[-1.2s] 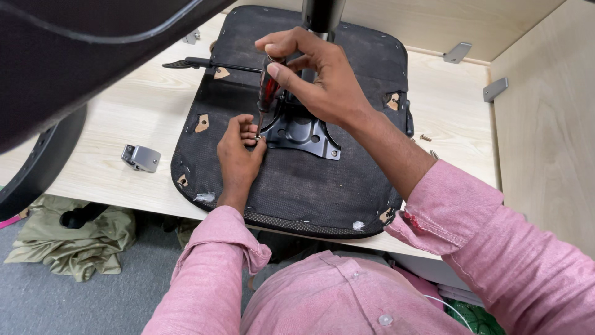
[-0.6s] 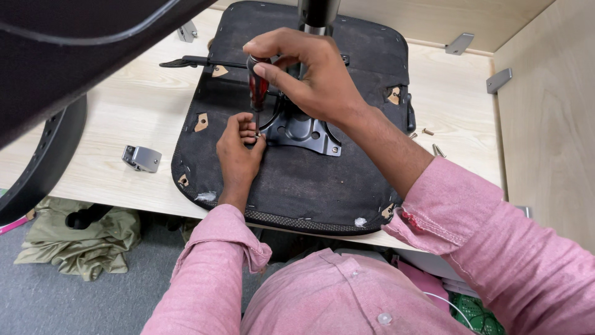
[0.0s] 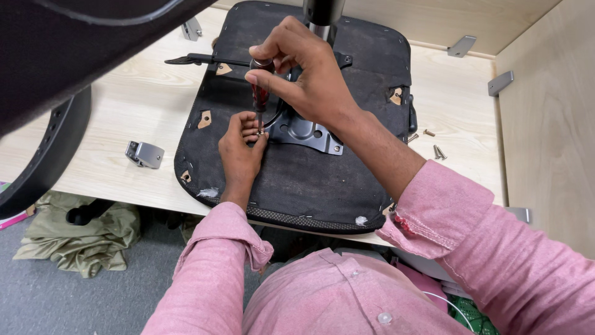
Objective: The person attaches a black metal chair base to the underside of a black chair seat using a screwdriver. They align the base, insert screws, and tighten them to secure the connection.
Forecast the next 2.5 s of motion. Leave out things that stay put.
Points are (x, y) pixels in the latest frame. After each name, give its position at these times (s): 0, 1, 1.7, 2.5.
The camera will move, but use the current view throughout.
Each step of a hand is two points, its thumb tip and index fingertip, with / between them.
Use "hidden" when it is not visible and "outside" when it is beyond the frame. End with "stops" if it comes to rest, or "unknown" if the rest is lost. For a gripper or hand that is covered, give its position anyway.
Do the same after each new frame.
right hand: (253, 77)/(261, 62) (250, 71)/(252, 60) (246, 74)/(243, 56) (245, 76)/(245, 66)

